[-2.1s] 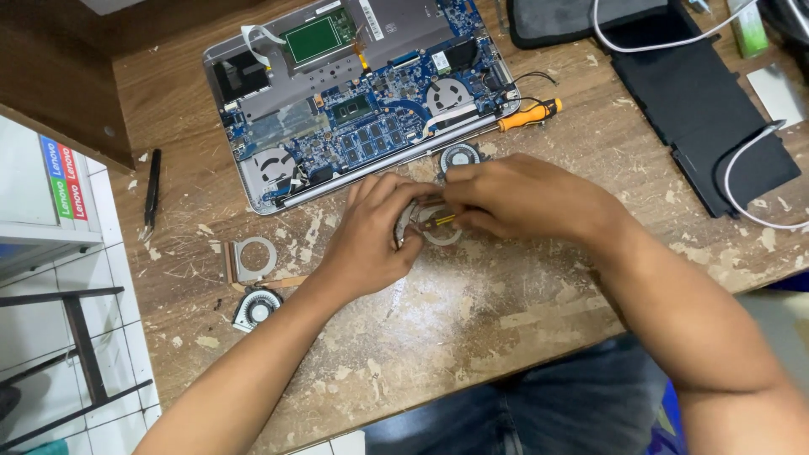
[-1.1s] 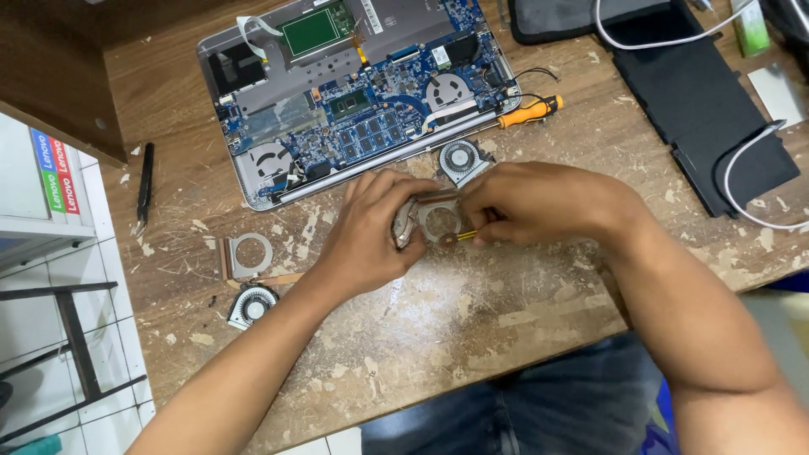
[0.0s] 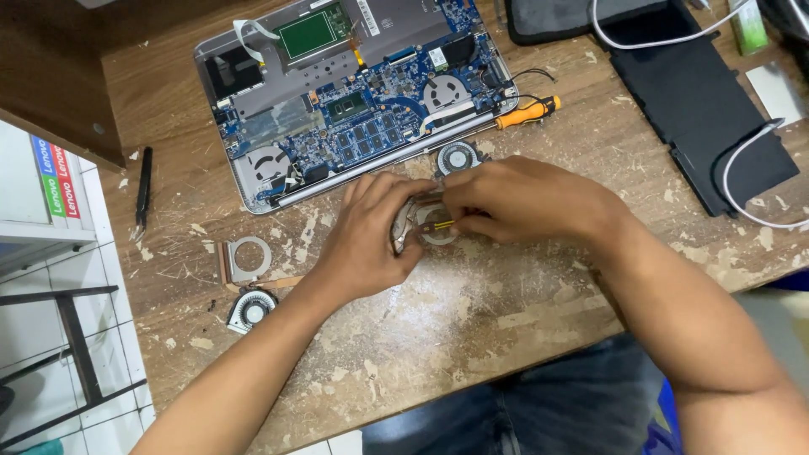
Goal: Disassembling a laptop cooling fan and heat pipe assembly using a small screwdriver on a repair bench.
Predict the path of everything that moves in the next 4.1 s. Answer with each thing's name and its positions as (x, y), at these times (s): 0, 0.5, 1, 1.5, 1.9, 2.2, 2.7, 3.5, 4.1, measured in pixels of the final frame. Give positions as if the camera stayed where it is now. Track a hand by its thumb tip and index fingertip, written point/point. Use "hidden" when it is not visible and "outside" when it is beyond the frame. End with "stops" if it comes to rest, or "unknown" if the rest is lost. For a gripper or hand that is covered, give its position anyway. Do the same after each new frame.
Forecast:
copper heat pipe assembly: (356, 259) (358, 266) (358, 268) (382, 262) (384, 261) (385, 262) (382, 263) (384, 267) (397, 263)
small yellow-handled brush tool: (493, 216) (488, 195) (483, 189) (482, 178) (495, 178) (494, 179) (500, 187) (494, 198) (516, 195)
left hand: (406, 242)/(430, 188) (396, 238)/(420, 186) (394, 261)/(395, 246) (429, 262)/(427, 260) (429, 263)/(430, 262) (429, 265)/(429, 264) (428, 264)/(432, 260) (431, 265)/(436, 252) (420, 290)/(417, 249)
right hand: (464, 225)/(461, 231) (469, 212)/(460, 209) (466, 200)/(447, 200) (462, 204)/(462, 208) (478, 202)/(480, 209) (476, 201)/(478, 209) (474, 207)/(477, 208) (479, 214)/(474, 220) (497, 210)/(487, 211)

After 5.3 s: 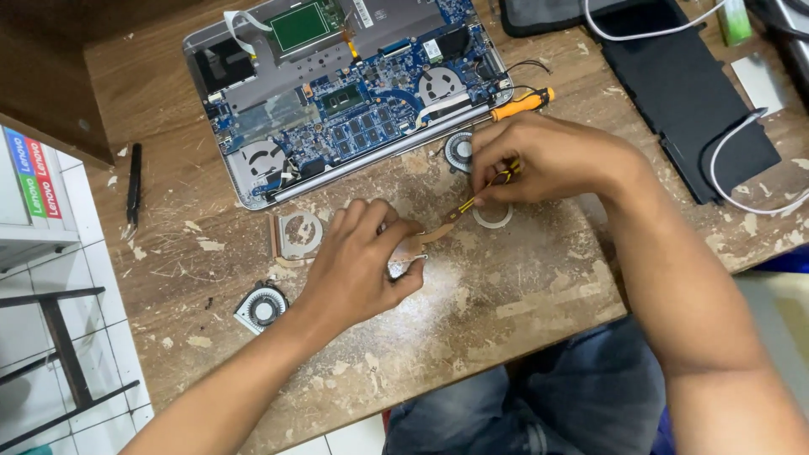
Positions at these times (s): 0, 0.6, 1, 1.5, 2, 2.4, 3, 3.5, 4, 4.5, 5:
small yellow-handled brush tool: (502, 178) (513, 144) (519, 138) (540, 131) (519, 170) (510, 184) (513, 193) (518, 214) (521, 209) (511, 221) (512, 225)
small laptop cooling fan: (464, 152) (464, 152) (502, 149) (531, 186) (531, 186) hidden hidden hidden hidden hidden hidden
left hand: (421, 261)/(416, 236) (426, 263)/(422, 230) (426, 269)/(422, 234) (424, 253)/(417, 217) (422, 247)/(416, 210) (423, 248)/(417, 212) (422, 248)/(414, 216) (415, 242)/(417, 219) stops
right hand: (485, 198)/(481, 201) (482, 169)/(471, 144) (493, 165)/(514, 153) (506, 157)/(531, 151) (505, 174)/(505, 177) (492, 179)/(508, 187) (490, 173)/(505, 183) (481, 205)/(495, 206) (484, 197)/(500, 204) (472, 214)/(490, 213) (475, 220)/(490, 221)

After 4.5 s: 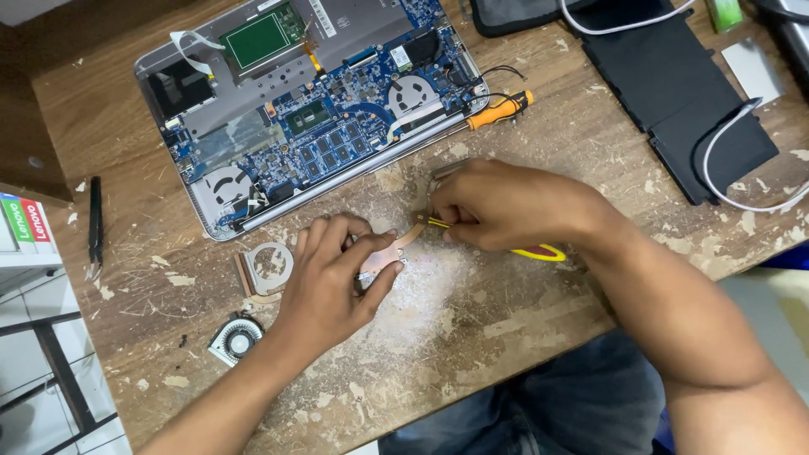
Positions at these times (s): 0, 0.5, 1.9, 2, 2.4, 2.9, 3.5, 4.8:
small yellow-handled brush tool: (490, 239) (492, 243) (480, 236) (480, 235) (477, 240) (481, 242) (465, 183) (438, 208)
left hand: (393, 267)/(392, 240) (393, 266)/(392, 241) (385, 263)/(384, 235) (384, 263)/(386, 235) (386, 265)/(386, 233) (387, 265)/(384, 235) (383, 265)/(380, 223) (382, 267)/(377, 219)
right hand: (450, 234)/(468, 231) (453, 240)/(469, 240) (451, 226)/(455, 232) (450, 226)/(452, 232) (446, 227)/(453, 233) (450, 233)/(459, 238) (440, 206)/(439, 213) (421, 223)/(405, 230)

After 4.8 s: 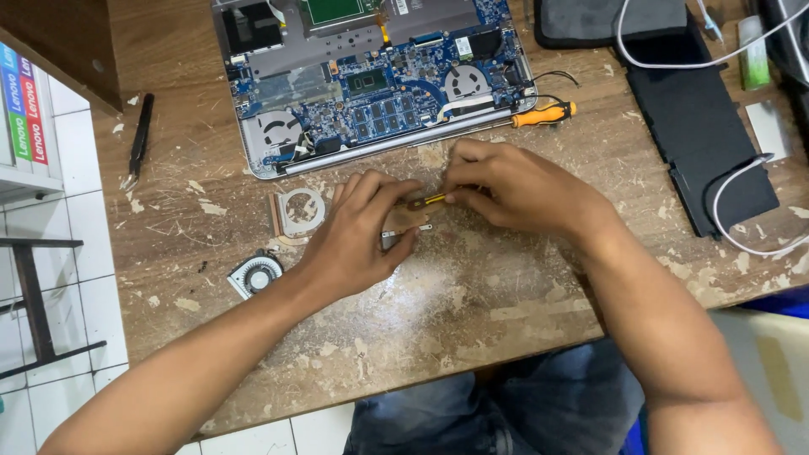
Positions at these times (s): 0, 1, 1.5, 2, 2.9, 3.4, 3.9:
copper heat pipe assembly: (403, 219) (404, 217) (404, 219) (405, 218) (404, 219) (404, 218) (427, 218)
small yellow-handled brush tool: (478, 188) (485, 189) (510, 179) (503, 182) (484, 196) (482, 188) (502, 181)
right hand: (458, 199)/(442, 202) (473, 200)/(457, 201) (502, 189)/(487, 192) (496, 191)/(473, 195) (473, 202)/(463, 211) (450, 217)/(440, 197) (479, 200)/(460, 193)

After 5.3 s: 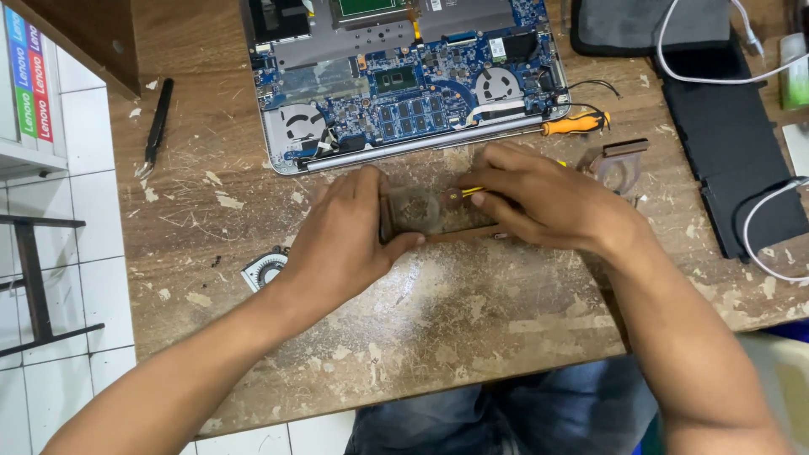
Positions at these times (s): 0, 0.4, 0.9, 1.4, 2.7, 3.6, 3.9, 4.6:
small yellow-handled brush tool: (506, 181) (507, 183) (496, 199) (486, 186) (520, 188) (505, 199) (503, 200) (512, 182)
left hand: (420, 246)/(388, 201) (434, 255)/(419, 204) (428, 264)/(427, 183) (428, 263)/(421, 170) (434, 262)/(430, 193) (426, 259)/(423, 206) stops
right hand: (473, 200)/(453, 185) (470, 204)/(444, 192) (467, 214)/(452, 203) (452, 201)/(450, 201) (495, 208)/(485, 211) (480, 224)/(482, 228) (476, 222)/(476, 228) (493, 202)/(480, 205)

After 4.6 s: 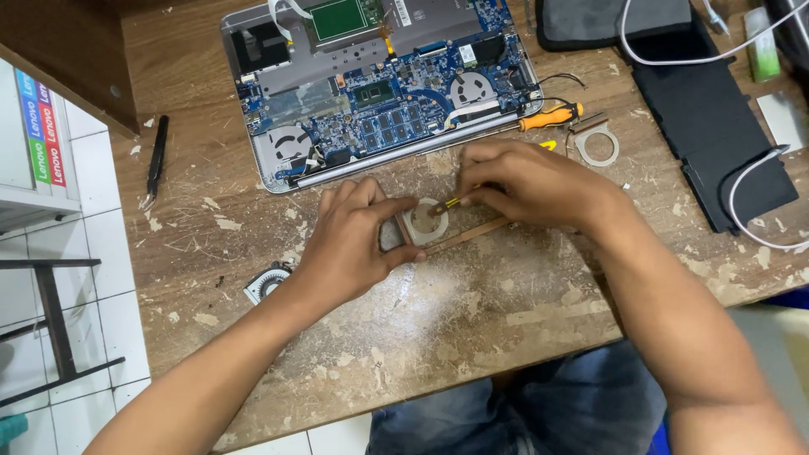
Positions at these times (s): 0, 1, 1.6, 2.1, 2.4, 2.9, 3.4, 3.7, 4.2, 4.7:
small yellow-handled brush tool: (493, 178) (468, 193) (467, 179) (475, 192) (483, 200) (489, 199) (491, 189) (500, 181) (503, 173) (486, 180)
left hand: (417, 261)/(411, 212) (417, 261)/(411, 202) (413, 260)/(407, 191) (412, 260)/(408, 189) (413, 259)/(407, 192) (415, 259)/(409, 198) (416, 260)/(411, 204) (414, 260)/(409, 208) (415, 259)/(410, 209) (417, 258)/(414, 200)
right hand: (477, 200)/(465, 204) (448, 218)/(440, 221) (437, 197)/(440, 203) (449, 212)/(442, 214) (461, 220)/(458, 227) (465, 224)/(464, 232) (474, 213)/(469, 222) (485, 203)/(477, 211) (481, 194)/(470, 198) (453, 200)/(447, 200)

